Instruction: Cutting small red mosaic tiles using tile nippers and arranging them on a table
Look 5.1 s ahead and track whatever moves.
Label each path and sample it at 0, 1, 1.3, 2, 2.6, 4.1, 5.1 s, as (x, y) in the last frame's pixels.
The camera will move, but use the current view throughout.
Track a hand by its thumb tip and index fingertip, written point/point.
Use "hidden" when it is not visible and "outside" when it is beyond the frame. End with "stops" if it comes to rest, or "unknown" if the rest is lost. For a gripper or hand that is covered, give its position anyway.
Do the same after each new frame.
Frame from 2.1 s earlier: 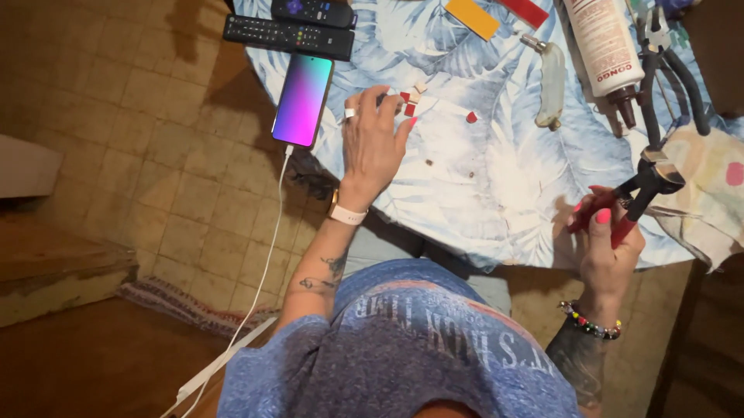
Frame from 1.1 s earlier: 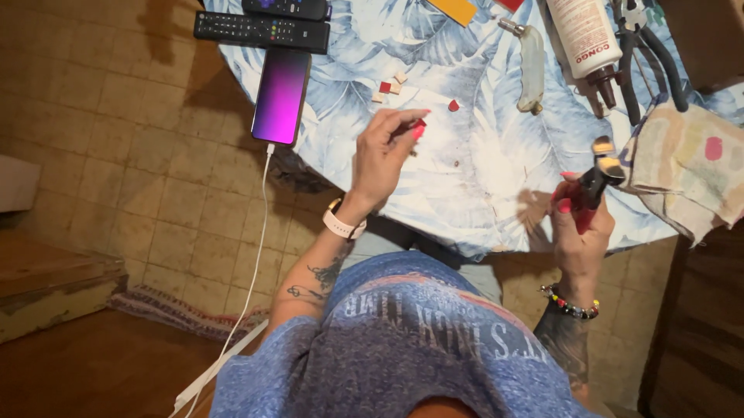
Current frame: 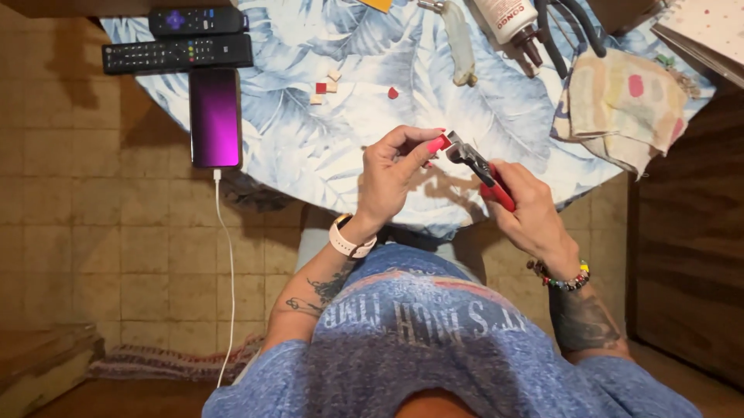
red-handled tile nippers: (482, 171) (486, 181) (491, 185) (492, 183) (492, 184) (508, 192) (510, 199)
small red mosaic tile: (445, 140) (448, 154) (454, 160) hidden hidden hidden hidden
left hand: (440, 142)/(440, 130) (436, 145)/(439, 148) (449, 157)/(447, 166) (446, 157)/(448, 167) (448, 158)/(447, 168) (468, 165)/(471, 171) (470, 171)/(477, 177)
right hand: (483, 195)/(485, 171) (491, 207)/(482, 176) (494, 212)/(486, 179) (496, 209)/(491, 178) (500, 211)/(492, 180) (517, 218)/(509, 182) (518, 223)/(510, 189)

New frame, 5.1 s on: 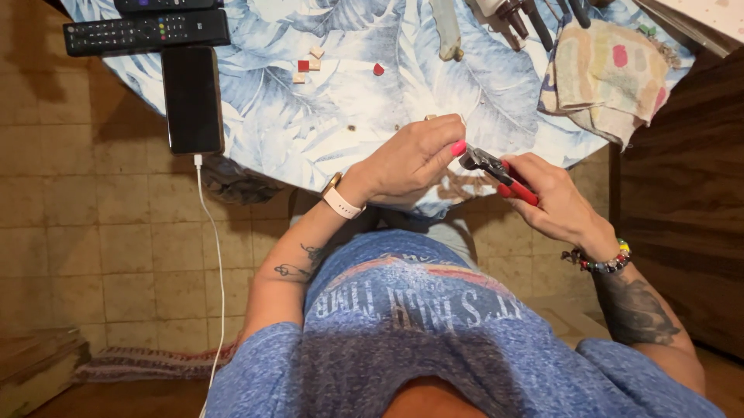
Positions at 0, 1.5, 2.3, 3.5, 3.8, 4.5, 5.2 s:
left hand: (459, 143)/(466, 150) (461, 140)/(463, 151) (459, 140)/(464, 146) (450, 139)/(441, 159) (448, 146)/(441, 157) (451, 143)/(452, 154) (449, 147)/(457, 151)

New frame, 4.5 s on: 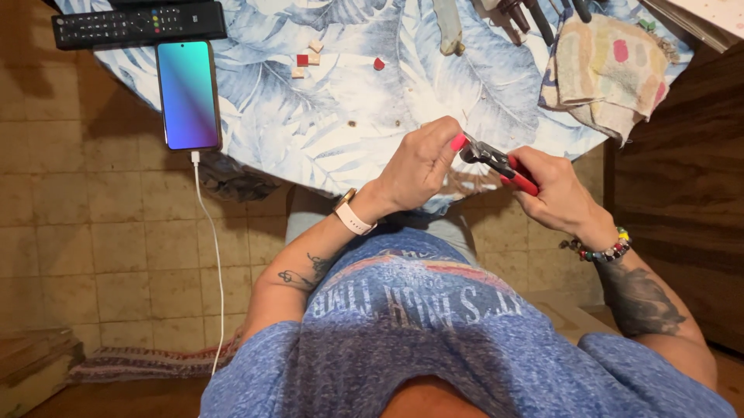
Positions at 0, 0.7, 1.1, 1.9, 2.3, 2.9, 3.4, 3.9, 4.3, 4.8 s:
right hand: (517, 190)/(506, 167) (514, 194)/(500, 158) (507, 193)/(496, 159) (511, 199)/(495, 165) (512, 198)/(499, 172) (509, 195)/(496, 155) (508, 195)/(493, 156) (508, 194)/(494, 160) (511, 198)/(496, 165) (506, 194)/(494, 158)

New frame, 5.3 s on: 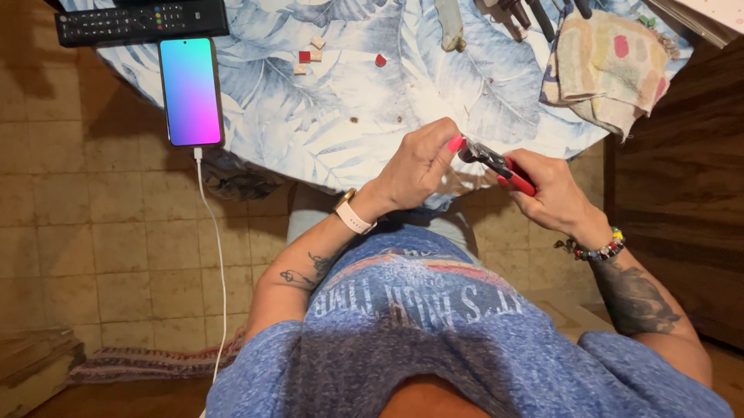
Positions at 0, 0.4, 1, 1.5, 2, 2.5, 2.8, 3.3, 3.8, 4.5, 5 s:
red-handled tile nippers: (500, 166) (499, 165) (501, 169) (499, 169) (500, 171) (510, 156) (539, 112) (543, 99) (531, 101) (518, 102) (521, 107)
small red mosaic tile: hidden hidden hidden hidden hidden hidden hidden (381, 86) (394, 89) (407, 83) (401, 70)
left hand: (453, 141)/(454, 152) (456, 139)/(454, 152) (459, 145)/(459, 154) (456, 143)/(460, 151) (457, 145)/(461, 152) (458, 137)/(455, 148) (418, 113)/(405, 120) (385, 94)/(379, 65) (393, 100)/(390, 65) (415, 79)/(406, 70) (403, 55)/(404, 65)
right hand: (511, 191)/(499, 167) (509, 187)/(498, 154) (513, 193)/(496, 151) (512, 193)/(496, 151) (510, 195)/(495, 157) (507, 181)/(500, 150) (516, 133)/(508, 113) (515, 117)/(508, 101) (503, 120)/(498, 108) (498, 117)/(496, 99) (501, 119)/(501, 100)

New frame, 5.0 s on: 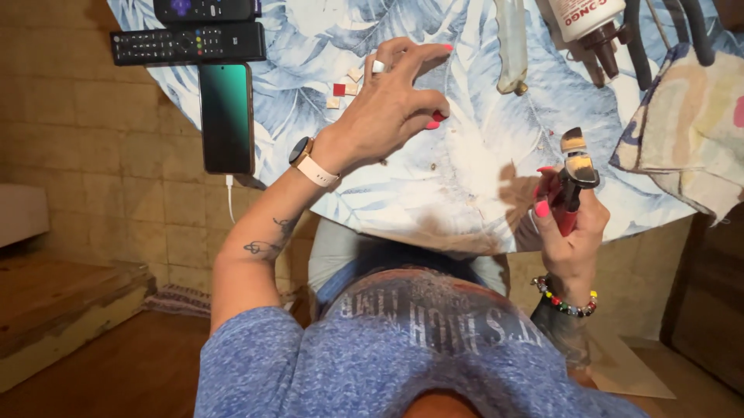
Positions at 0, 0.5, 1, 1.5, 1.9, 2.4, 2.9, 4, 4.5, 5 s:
red-handled tile nippers: (570, 190) (562, 192) (563, 191) (560, 191) (588, 196) (702, 296) (639, 260) (594, 204) (553, 204) (564, 227)
small red mosaic tile: (438, 116) (431, 114) (429, 112) (427, 111) (430, 115) (430, 115) (430, 115) hidden (486, 188) (490, 215)
left hand: (436, 113)/(436, 124) (418, 119)/(422, 112) (415, 120)/(420, 110) (410, 119)/(417, 110) (470, 199)/(481, 143) (565, 195)/(563, 140) (498, 216)/(518, 196) (402, 119)/(428, 122) (480, 198)/(485, 183) (478, 215)/(485, 212)
right hand: (540, 202)/(548, 173) (534, 204)/(547, 171) (534, 205)/(547, 171) (533, 204)/(547, 169) (547, 212)/(552, 181) (641, 298)/(637, 259) (587, 270)/(591, 229) (548, 223)/(547, 194) (476, 219)/(511, 194) (480, 235)/(520, 214)

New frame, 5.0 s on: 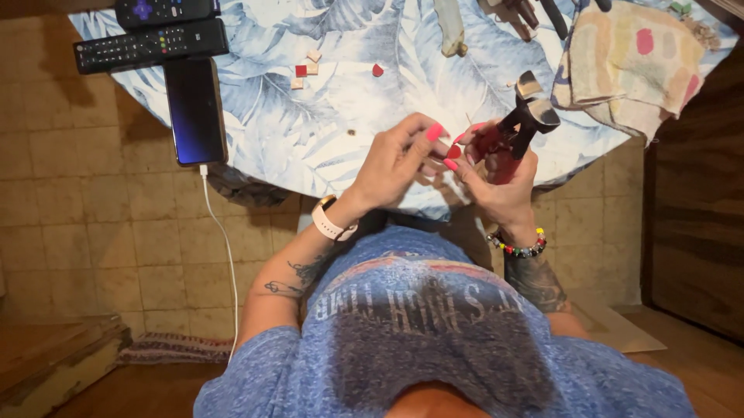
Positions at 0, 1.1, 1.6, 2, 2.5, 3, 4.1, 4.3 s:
red-handled tile nippers: (515, 134) (513, 194) (511, 197) (509, 197) (516, 200) (527, 201) stops
small red mosaic tile: (453, 152) (480, 167) (480, 168) (476, 168) (481, 171) (486, 175) (483, 182) (483, 181)
left hand: (438, 131)/(446, 137) (479, 163)/(472, 182) (476, 163)/(471, 178) (471, 163)/(470, 180) (481, 168)/(477, 184) (486, 172)/(477, 185) (481, 181)/(472, 189) (482, 181)/(472, 186)
right hand: (446, 160)/(476, 132) (518, 222)/(518, 196) (509, 222)/(513, 190) (507, 223)/(510, 191) (510, 223)/(519, 205) (527, 226)/(528, 186) (541, 221)/(530, 192) (542, 223)/(533, 189)

